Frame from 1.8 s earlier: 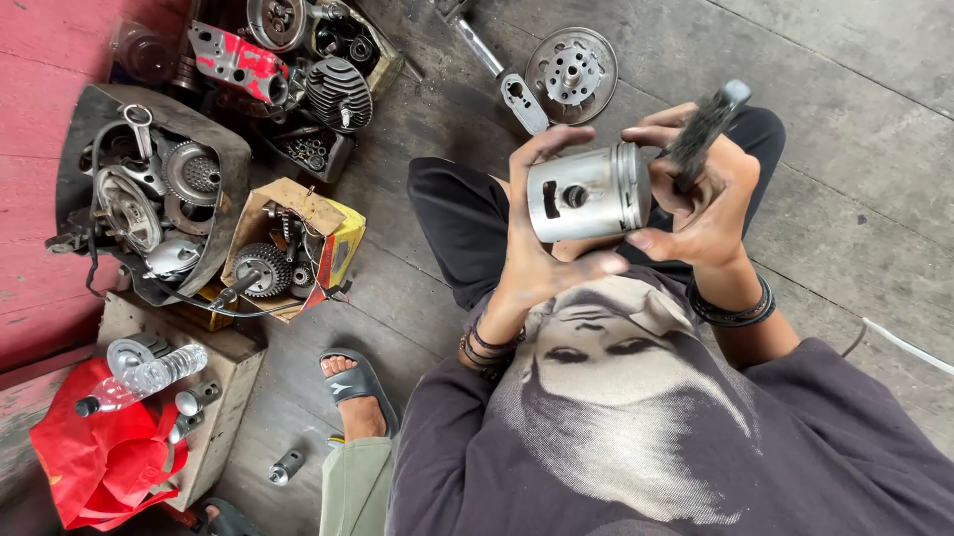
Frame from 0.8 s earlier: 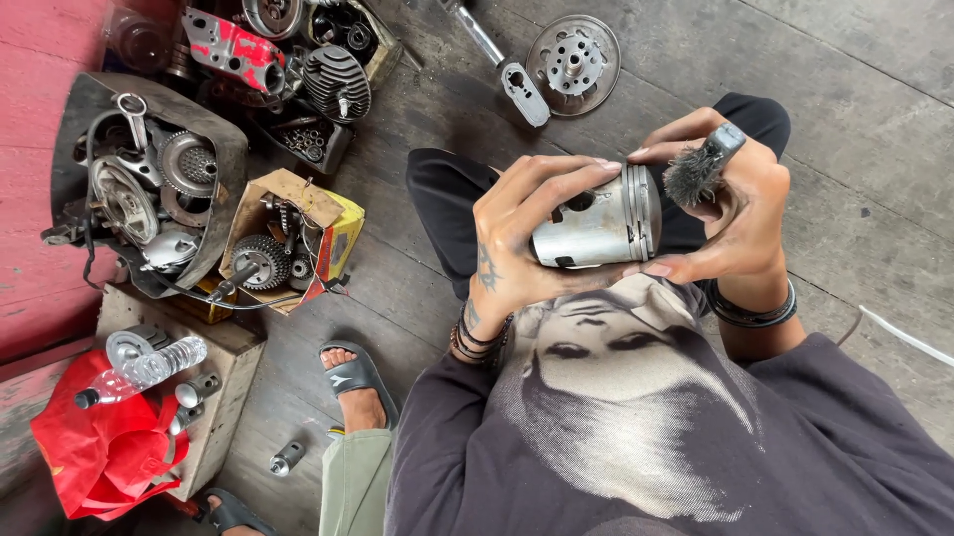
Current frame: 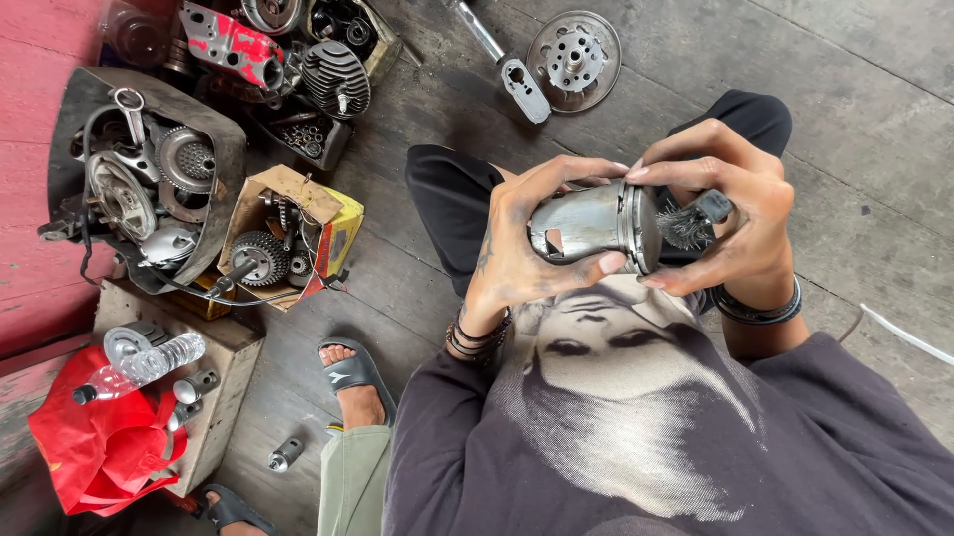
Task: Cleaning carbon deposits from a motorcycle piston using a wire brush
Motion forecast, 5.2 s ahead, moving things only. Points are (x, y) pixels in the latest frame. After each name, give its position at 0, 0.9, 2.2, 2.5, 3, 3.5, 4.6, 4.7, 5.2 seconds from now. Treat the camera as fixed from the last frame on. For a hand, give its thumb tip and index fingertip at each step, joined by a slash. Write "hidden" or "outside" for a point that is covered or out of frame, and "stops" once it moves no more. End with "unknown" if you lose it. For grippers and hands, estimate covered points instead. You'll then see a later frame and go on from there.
silver motorcycle piston: (595, 226) (610, 235) (614, 229) (612, 225) (610, 214) (598, 210) (608, 265) (612, 262) (624, 273)
black-handled wire brush: (699, 219) (733, 208) (751, 194) (746, 185) (734, 166) (718, 158) (766, 325) (753, 320) (777, 287)
left hand: (619, 262)/(615, 172) (648, 273)/(636, 193) (644, 263)/(651, 222) (633, 241)/(650, 224) (647, 243)/(642, 196) (644, 261)/(636, 204) (616, 249)/(597, 245) (648, 335)/(614, 193) (631, 324)/(644, 237)
right hand: (629, 279)/(641, 177) (647, 287)/(657, 167) (645, 276)/(654, 161) (650, 271)/(653, 160) (649, 248)/(645, 153) (673, 269)/(641, 146) (640, 317)/(675, 242) (640, 312)/(652, 298) (681, 332)/(677, 252)

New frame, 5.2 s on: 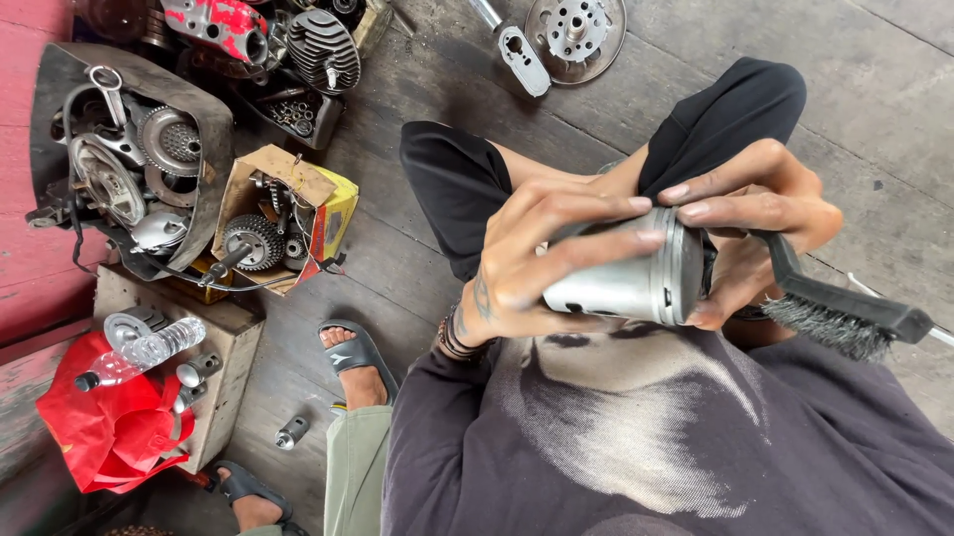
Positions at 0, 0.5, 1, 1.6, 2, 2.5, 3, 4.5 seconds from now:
silver motorcycle piston: (626, 270) (635, 284) (641, 286) (637, 292) (627, 255) (628, 284) (634, 296) (627, 295)
black-handled wire brush: (793, 283) (806, 305) (826, 323) (833, 322) (788, 315) (773, 314) (777, 315) (785, 337)
left hand: (633, 328)/(647, 234) (661, 297)/(671, 306) (664, 326)/(695, 351) (685, 306)/(697, 358) (656, 330)/(628, 193) (606, 325)/(623, 331) (624, 342)/(629, 355) (635, 333)/(633, 347)
right hand: (687, 329)/(684, 245) (747, 345)/(707, 228) (693, 351)/(711, 236) (696, 360)/(705, 223) (660, 310)/(713, 223) (691, 323)/(692, 247) (764, 316)/(686, 232) (651, 346)/(693, 305)

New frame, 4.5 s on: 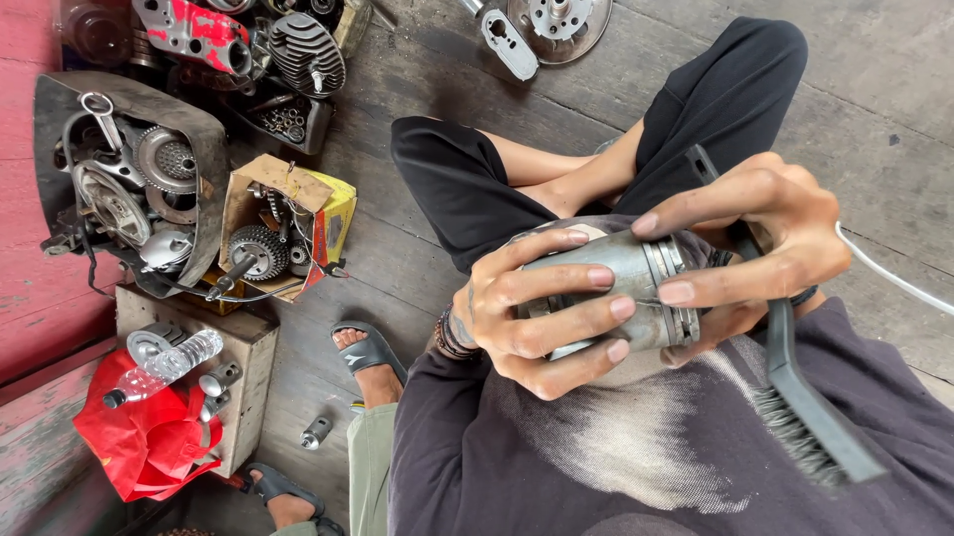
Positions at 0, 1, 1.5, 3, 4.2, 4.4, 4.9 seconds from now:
silver motorcycle piston: (614, 293) (614, 281) (582, 260) (588, 274) (540, 143) (561, 141) (559, 143)
black-handled wire brush: (780, 328) (791, 321) (795, 151) (784, 225) (732, 52) (723, 73) (756, 91)
left hand: (625, 332)/(621, 348) (621, 322)/(608, 329) (582, 290)/(569, 294) (641, 292)/(645, 333) (476, 128)/(530, 47) (487, 133)/(551, 17) (498, 148)/(602, 52)
right hand: (643, 342)/(681, 301) (678, 366)/(709, 273) (827, 123)/(819, 95) (776, 270)/(761, 263) (759, 60)/(748, 36) (737, 93)/(750, 66) (750, 91)/(767, 67)

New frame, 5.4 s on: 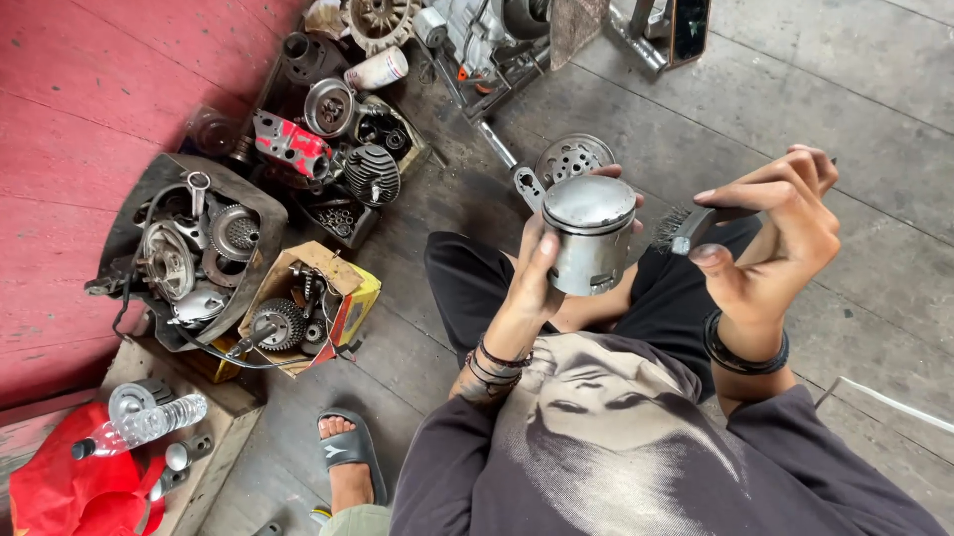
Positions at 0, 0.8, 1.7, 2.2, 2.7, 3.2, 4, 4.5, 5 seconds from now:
silver motorcycle piston: (587, 234) (590, 240) (594, 256) (605, 291) (607, 287) (609, 291) (609, 275) (589, 249) (613, 257)
black-handled wire brush: (723, 214) (730, 209) (763, 200) (746, 206) (741, 227) (738, 234) (735, 261) (734, 246) (734, 246)
left hand: (557, 238)/(611, 171) (577, 248)/(606, 185) (595, 302)/(596, 199) (646, 303)/(610, 244) (635, 288)/(594, 251) (642, 297)/(619, 254) (630, 276)/(605, 239) (632, 277)/(574, 214) (650, 283)/(606, 221)
right hand: (692, 248)/(705, 208) (648, 254)/(691, 215) (709, 232)/(733, 200) (636, 246)/(695, 211) (652, 279)/(704, 231) (655, 286)/(698, 240) (627, 314)/(668, 270) (634, 281)/(681, 248) (635, 287)/(681, 246)

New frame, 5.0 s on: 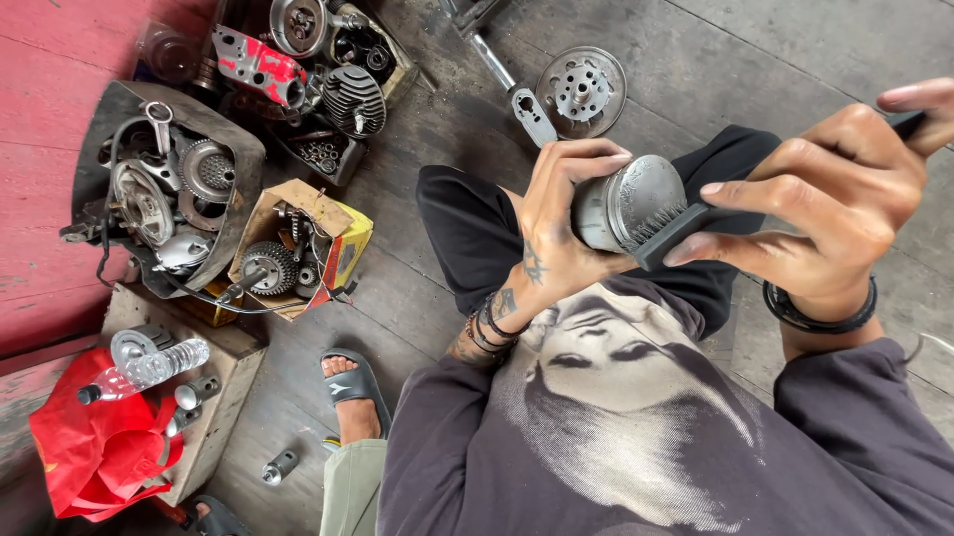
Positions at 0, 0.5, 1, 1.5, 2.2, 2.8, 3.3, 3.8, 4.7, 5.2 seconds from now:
silver motorcycle piston: (628, 205) (618, 206) (633, 219) (632, 223) (625, 229) (605, 255) (602, 215) (581, 186) (582, 162) (573, 179)
black-handled wire brush: (775, 191) (784, 188) (792, 165) (792, 153) (797, 161) (828, 115) (803, 144) (770, 167) (686, 190) (685, 220)
left hand: (669, 235)/(623, 163) (663, 226)/(612, 165) (664, 230)/(644, 174) (663, 233)/(644, 180) (653, 241)/(630, 187) (644, 318)/(593, 200) (621, 287)/(593, 163) (547, 195)/(591, 121) (539, 131)/(586, 74) (516, 140)/(588, 110)
right hand: (652, 240)/(710, 191) (660, 246)/(719, 200) (687, 224)/(742, 163) (672, 211)/(730, 156) (668, 227)/(720, 171) (748, 188)/(780, 124) (690, 214)/(732, 161) (644, 230)/(684, 171) (633, 191)/(642, 169) (620, 225)/(615, 220)

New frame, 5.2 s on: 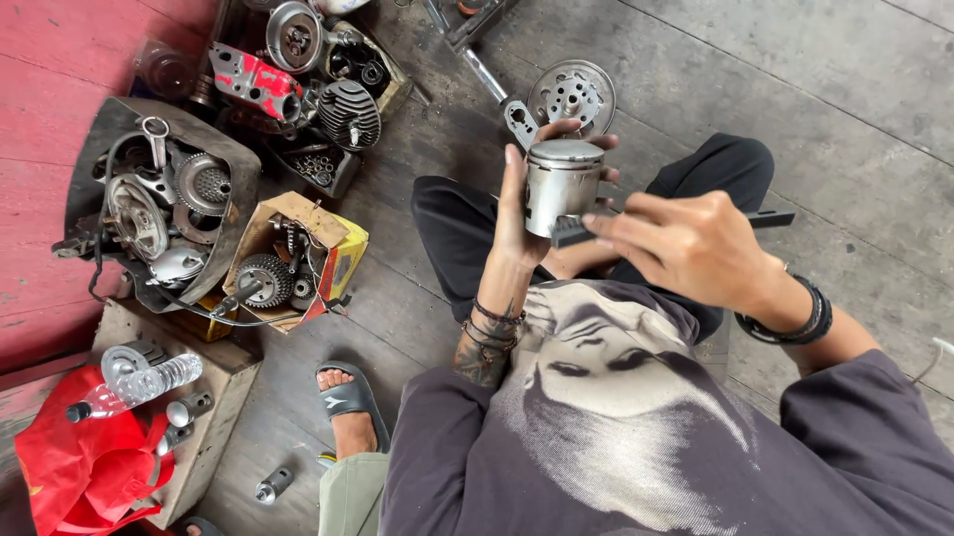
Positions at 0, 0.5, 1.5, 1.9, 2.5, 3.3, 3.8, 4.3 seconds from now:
black-handled wire brush: (671, 225) (675, 229) (696, 217) (708, 185) (708, 204) (695, 215) (680, 231) (686, 223)
left hand: (508, 150)/(577, 122) (537, 148)/(576, 128) (550, 178)/(592, 136) (536, 148)/(598, 140) (542, 151)/(601, 141) (532, 150)/(594, 145) (524, 144)/(591, 139) (525, 145)/(592, 139)
right hand: (609, 229)/(604, 226) (622, 232)/(594, 222) (632, 220)/(610, 216) (644, 182)/(627, 175) (637, 205)/(617, 192) (627, 219)/(608, 214) (624, 243)/(599, 231) (617, 230)/(597, 220)

